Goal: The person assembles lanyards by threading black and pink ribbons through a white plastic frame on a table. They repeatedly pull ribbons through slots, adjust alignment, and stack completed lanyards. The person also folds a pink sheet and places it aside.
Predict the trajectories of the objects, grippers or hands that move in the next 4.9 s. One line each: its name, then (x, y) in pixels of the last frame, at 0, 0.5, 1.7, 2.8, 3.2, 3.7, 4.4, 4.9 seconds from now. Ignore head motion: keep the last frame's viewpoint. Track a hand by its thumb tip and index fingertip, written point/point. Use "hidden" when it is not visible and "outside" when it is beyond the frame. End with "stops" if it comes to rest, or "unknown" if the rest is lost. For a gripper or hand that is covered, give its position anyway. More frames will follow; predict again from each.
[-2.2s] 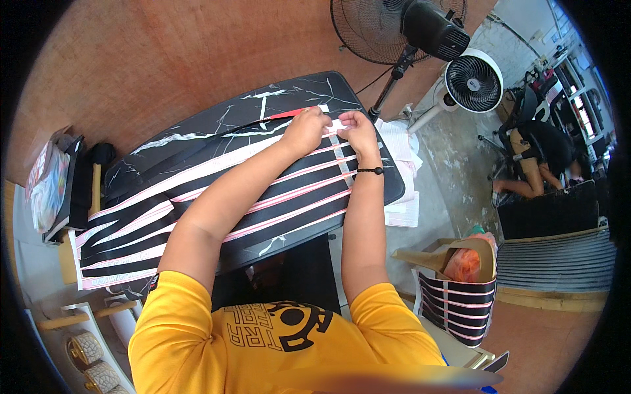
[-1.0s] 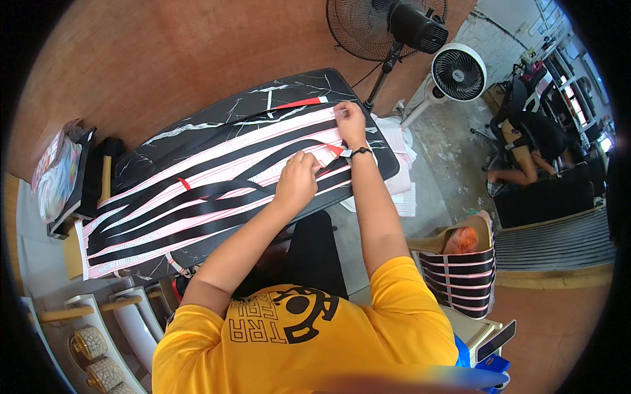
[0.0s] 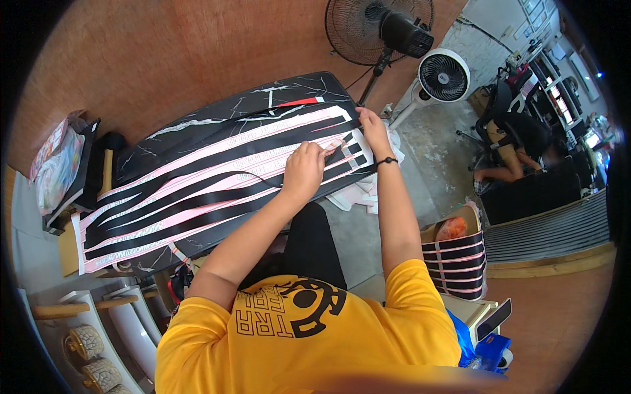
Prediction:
long pink printed paper sheet: (222, 184) (224, 187) (221, 193) (221, 190) (219, 189) (217, 191) (208, 192) (208, 192)
bunch of black and red lanyard ribbons: (222, 187) (222, 187) (222, 187) (222, 187) (222, 187) (220, 192) (213, 188) (208, 180)
strip of tape with red marks: (345, 153) (344, 161) (343, 189) (335, 194) (344, 196) (335, 182) (322, 202) (315, 200)
left hand: (324, 154)/(319, 154) (335, 181)/(329, 180) (329, 215)/(323, 214) (316, 217)/(310, 216) (339, 239)/(333, 236) (323, 218)/(320, 213) (303, 232)/(303, 226) (292, 227)/(291, 223)
right hand: (358, 113)/(354, 112) (348, 123)/(352, 127) (355, 159)/(359, 159) (352, 161)/(356, 161) (349, 151)/(355, 153) (357, 146)/(363, 134) (327, 183)/(322, 166) (318, 152)/(312, 132)

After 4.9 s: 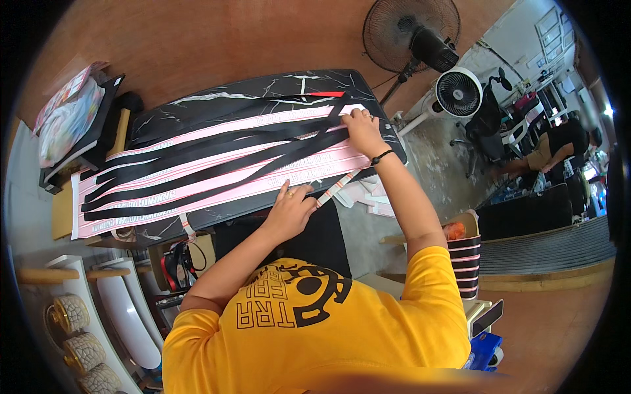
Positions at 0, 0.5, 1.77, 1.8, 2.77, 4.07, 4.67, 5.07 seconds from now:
long pink printed paper sheet: (225, 165) (225, 165) (241, 154) (238, 153) (272, 144) (258, 152) (261, 143) (281, 153)
bunch of black and red lanyard ribbons: (227, 156) (229, 153) outside (330, 2) hidden (417, 351) hidden hidden
strip of tape with red marks: (338, 186) (334, 192) (313, 191) (312, 191) (330, 176) (336, 179) (345, 163) hidden
left hand: (312, 209)/(312, 205) (311, 210)/(312, 207) (311, 210)/(316, 198) (311, 210)/(317, 198) (309, 204)/(308, 192) (309, 203)/(306, 199) (280, 153)/(267, 128) (252, 183)/(234, 162)
right hand: (341, 143)/(339, 124) (281, 156)/(271, 119) unknown

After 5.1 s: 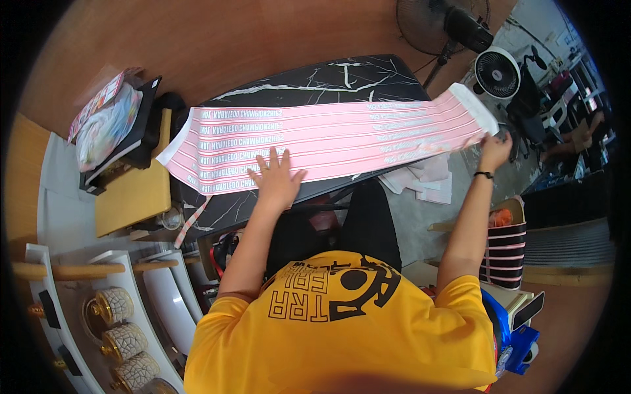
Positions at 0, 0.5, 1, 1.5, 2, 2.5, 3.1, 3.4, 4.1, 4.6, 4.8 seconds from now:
long pink printed paper sheet: (330, 140) (360, 159) (392, 147) (323, 118) (318, 130) (280, 70) (296, 164) (291, 152) (290, 139) (477, 122) (463, 191)
left hand: (304, 171)/(284, 152) (350, 165)/(341, 140) (329, 172)/(325, 151) (226, 158)/(220, 158) (230, 152)/(220, 142) (218, 151)/(163, 130) (266, 209)/(269, 204) (260, 186)/(259, 179) (259, 160)/(244, 145) (227, 391)/outside (259, 381)/outside
right hand: (486, 132)/(501, 130) (490, 24)/(500, 21) (475, 16)/(483, 9) (253, 133)/(243, 124) (249, 175)/(245, 151) (306, 102)/(305, 86) (350, 215)/(332, 191) (338, 203)/(332, 179) (318, 181)/(312, 167) (469, 171)/(463, 165) (448, 207)/(447, 204)

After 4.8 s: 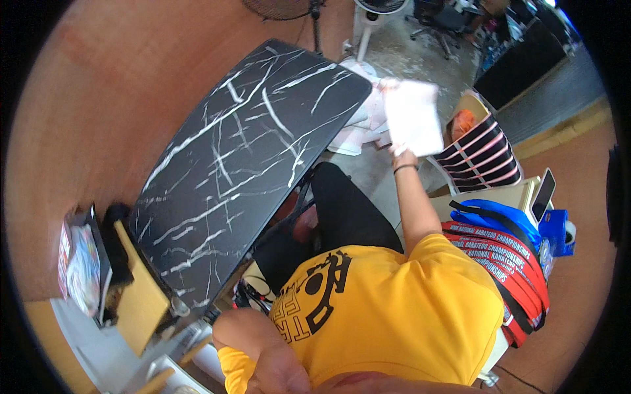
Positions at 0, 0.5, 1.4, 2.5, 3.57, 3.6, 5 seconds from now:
long pink printed paper sheet: (412, 118) (380, 158) hidden hidden hidden hidden hidden
paper sheet with black ribbons taped on: (478, 158) (478, 158) (478, 158) (431, 107) (251, 188) (249, 191) (225, 225)
left hand: outside (293, 322)/(241, 377) (276, 280)/(224, 281) (343, 79)/(342, 81) (169, 305)/(166, 301) stops
right hand: (407, 141)/(405, 139) (378, 154)/(376, 150) (399, 164)/(400, 162) (465, 61)/(462, 51) (241, 170)/(237, 147) (245, 165)/(242, 142) (171, 298)/(167, 285)

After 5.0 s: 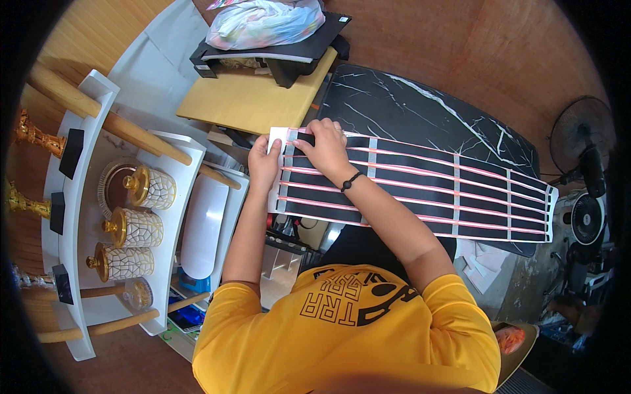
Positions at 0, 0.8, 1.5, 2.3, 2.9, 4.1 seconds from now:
left hand: (279, 139)/(281, 135) (291, 138)/(289, 136) (296, 140)/(293, 141) (309, 148)/(302, 146) (302, 147)/(301, 142) (287, 171)/(284, 166)
right hand: (296, 143)/(309, 134) (296, 147)/(301, 144) (298, 149)/(303, 149) (310, 140)/(314, 138) (315, 127)/(316, 110) (307, 157)/(311, 155)

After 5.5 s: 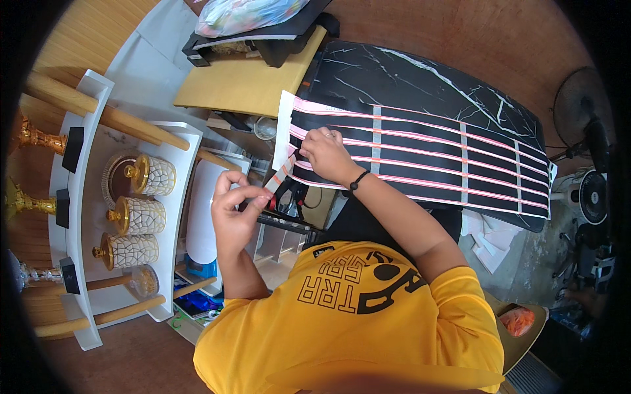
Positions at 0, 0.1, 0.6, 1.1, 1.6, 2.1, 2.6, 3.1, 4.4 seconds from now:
strip of tape with red marks: (281, 174) (278, 178) (263, 184) (269, 217) (270, 208) hidden hidden hidden hidden
left hand: (265, 197)/(262, 191) (263, 205)/(260, 198) (244, 200)/(240, 194) (249, 251)/(251, 247) (254, 212)/(254, 208) (233, 174)/(231, 173) (366, 111)/(369, 99) (378, 110)/(383, 99) (374, 82)/(371, 76)
right hand: (303, 152)/(306, 151) (304, 151)/(307, 149) (294, 173)/(298, 166) (300, 161)/(304, 159) (301, 158)/(305, 157) (379, 114)/(379, 106) (378, 119)/(384, 110) (378, 119)/(385, 111) (382, 112)/(384, 108)

